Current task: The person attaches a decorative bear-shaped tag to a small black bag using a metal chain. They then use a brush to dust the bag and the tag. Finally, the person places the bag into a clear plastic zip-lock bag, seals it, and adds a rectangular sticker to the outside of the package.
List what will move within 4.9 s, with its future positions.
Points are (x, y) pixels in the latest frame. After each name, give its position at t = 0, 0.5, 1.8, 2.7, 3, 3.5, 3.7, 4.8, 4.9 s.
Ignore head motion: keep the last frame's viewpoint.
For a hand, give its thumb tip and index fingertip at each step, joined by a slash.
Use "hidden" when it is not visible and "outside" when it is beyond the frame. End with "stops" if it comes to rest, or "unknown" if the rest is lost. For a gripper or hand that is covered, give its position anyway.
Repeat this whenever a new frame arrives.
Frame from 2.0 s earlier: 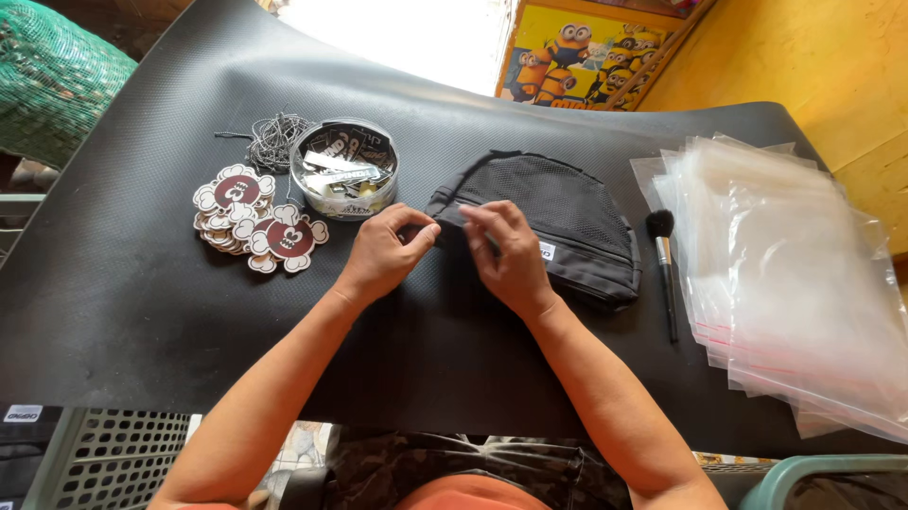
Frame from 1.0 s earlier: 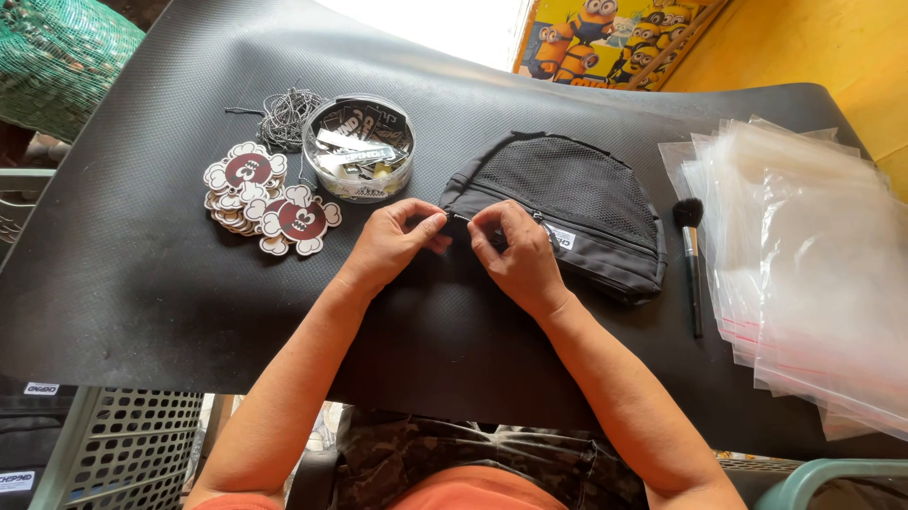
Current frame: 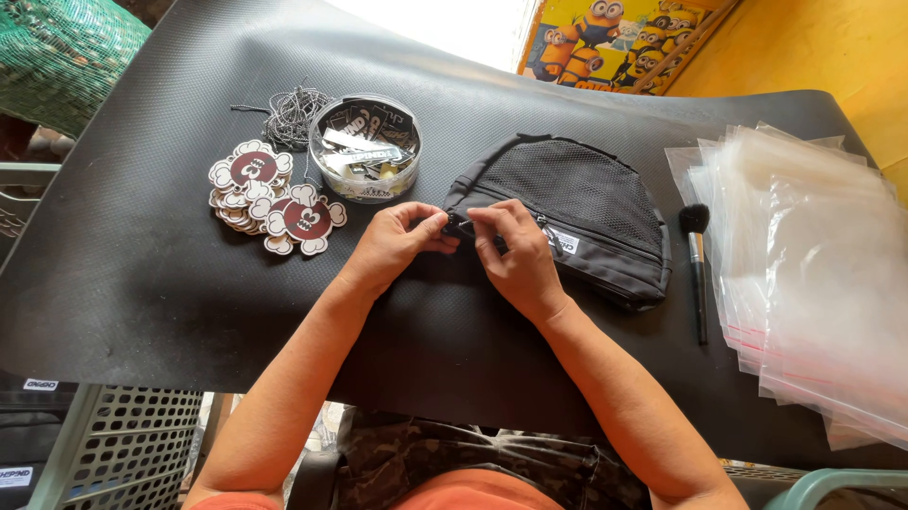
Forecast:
thin dark tag cord: (461, 222) (455, 214) (440, 217) (439, 219) (439, 219) (439, 219) (440, 219) (445, 223) (447, 225)
left hand: (444, 214)/(448, 216) (442, 212)/(442, 213) (436, 219)/(430, 220) (439, 222)/(430, 221) (437, 223)/(430, 221) (439, 223)/(437, 221) (442, 224)/(437, 220) (444, 224)/(437, 209) (443, 226)/(437, 211)
right hand: (477, 223)/(471, 215) (466, 219)/(467, 214) (445, 219)/(446, 215) (447, 220)/(446, 220) (448, 222)/(446, 222) (448, 223)/(446, 221) (447, 222)/(443, 220) (450, 232)/(445, 226) (450, 235)/(446, 229)

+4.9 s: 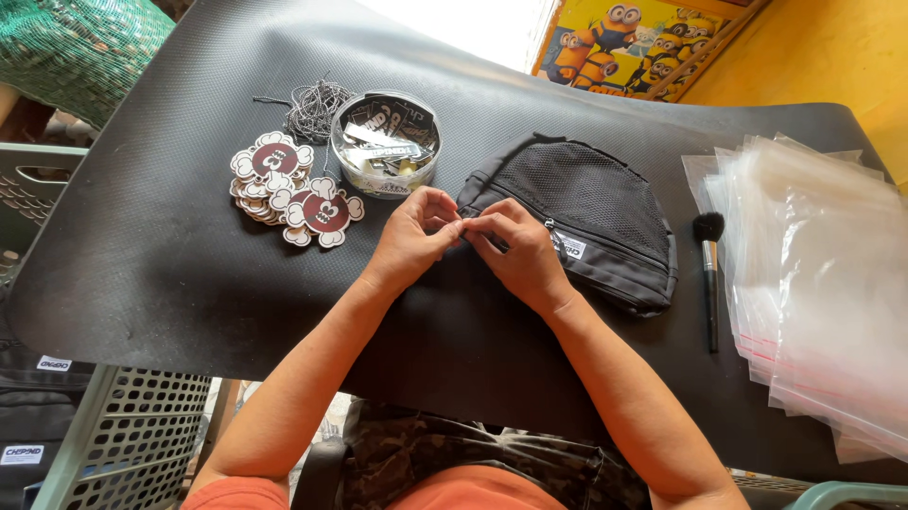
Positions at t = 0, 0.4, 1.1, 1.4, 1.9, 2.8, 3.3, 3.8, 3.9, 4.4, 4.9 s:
small black mesh zipper bag: (575, 218) (576, 214) (594, 216) (597, 217) (595, 220) (592, 224) (584, 227) stops
maroon and white bear-shaped tag: (324, 213) (324, 213) (324, 213) (324, 213) (324, 213) (324, 213) (324, 213) (324, 213) (324, 213) (323, 210) (301, 211)
thin dark tag cord: (464, 222) (483, 232) (500, 231) (499, 216) (485, 224) (499, 218) (496, 224) (479, 242) (477, 245) stops
left hand: (460, 224)/(454, 208) (466, 231)/(464, 217) (492, 215)/(494, 191) (501, 203)/(505, 174) (488, 192)/(494, 163) (501, 232)/(500, 226) (496, 228)/(491, 224) (454, 234)/(452, 218) (397, 242)/(384, 209) (342, 235)/(301, 196) (318, 197)/(319, 189)
right hand: (467, 233)/(463, 227) (504, 238)/(501, 230) (510, 227)/(521, 235) (501, 224)/(505, 209) (487, 214)/(490, 224) (506, 205)/(509, 220) (496, 215)/(498, 213) (494, 218)/(500, 219) (494, 218)/(498, 220) (493, 220)/(496, 223) (488, 223)/(491, 223)

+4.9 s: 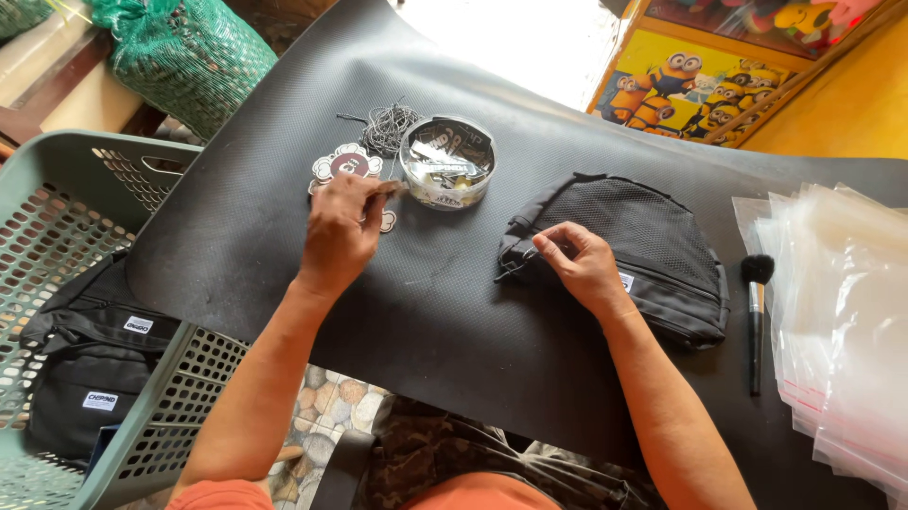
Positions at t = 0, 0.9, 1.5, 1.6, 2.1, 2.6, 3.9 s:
maroon and white bear-shaped tag: (372, 208) (499, 201) (511, 218) (511, 219) (516, 222) stops
thin dark tag cord: (518, 261) (520, 259) (520, 262) (518, 263) (519, 264) (517, 265) (533, 239)
left hand: (388, 198)/(390, 191) (504, 198)/(499, 186) (515, 212)/(511, 205) (515, 211)/(511, 206) (521, 217)/(518, 210) (523, 220)/(521, 214) (517, 222)/(515, 207)
right hand: (535, 240)/(538, 241) (534, 243)/(543, 219) (530, 240)/(534, 224) (535, 238)/(536, 225) (535, 236)/(537, 225) (536, 239)/(537, 229) (535, 244)/(528, 228)

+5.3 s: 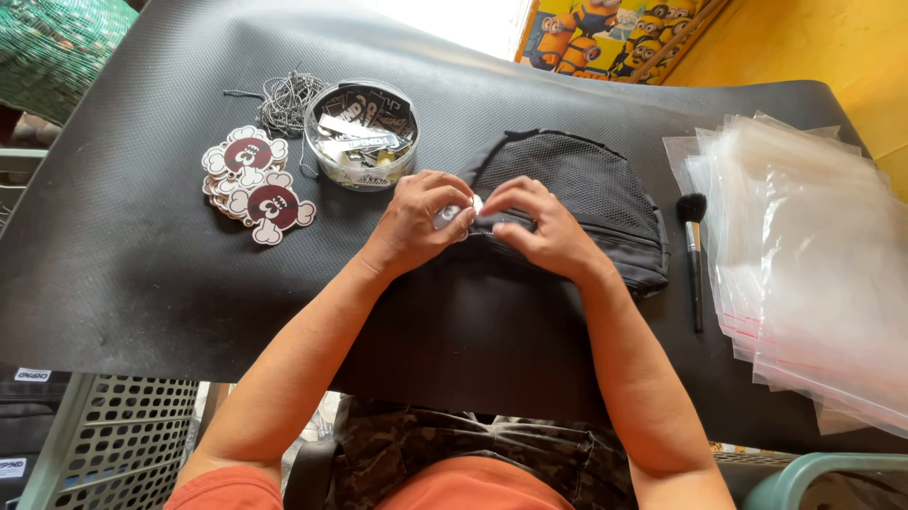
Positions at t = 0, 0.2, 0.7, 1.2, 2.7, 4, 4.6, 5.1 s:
thin dark tag cord: (480, 227) (478, 235) (482, 220) (482, 209) (480, 205) (476, 201) (484, 205) (477, 201)
right hand: (491, 226)/(482, 212) (495, 244)/(499, 236) (495, 216)/(490, 203) (485, 208)/(493, 172) (486, 198)/(482, 197) (486, 209)/(477, 206) (501, 213)/(496, 202) (499, 214)/(488, 200)

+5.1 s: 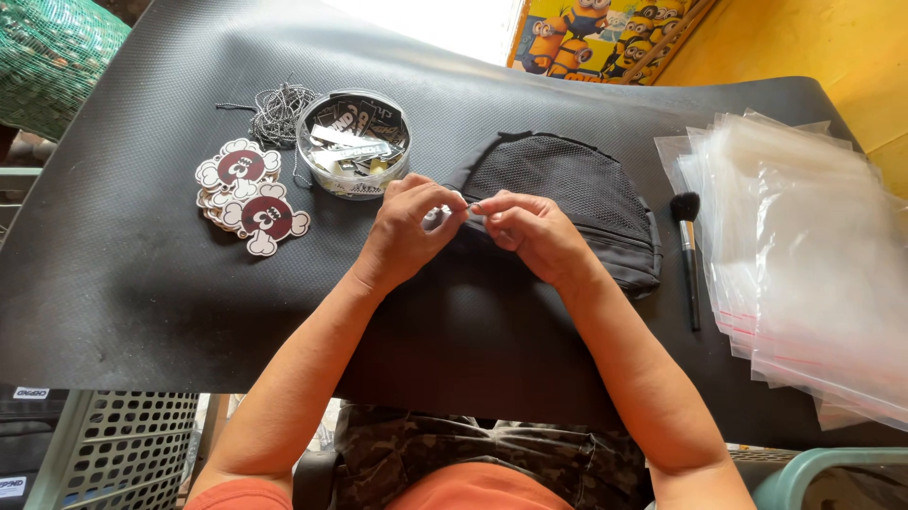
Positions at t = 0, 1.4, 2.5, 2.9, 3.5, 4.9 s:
thin dark tag cord: (470, 207) (458, 211) (462, 195) (451, 190) (456, 193) (456, 196)
right hand: (491, 218)/(480, 205) (468, 219)/(451, 204) (476, 202)/(480, 200) (455, 210)/(458, 204) (460, 203)/(460, 200) (466, 205)/(461, 201)

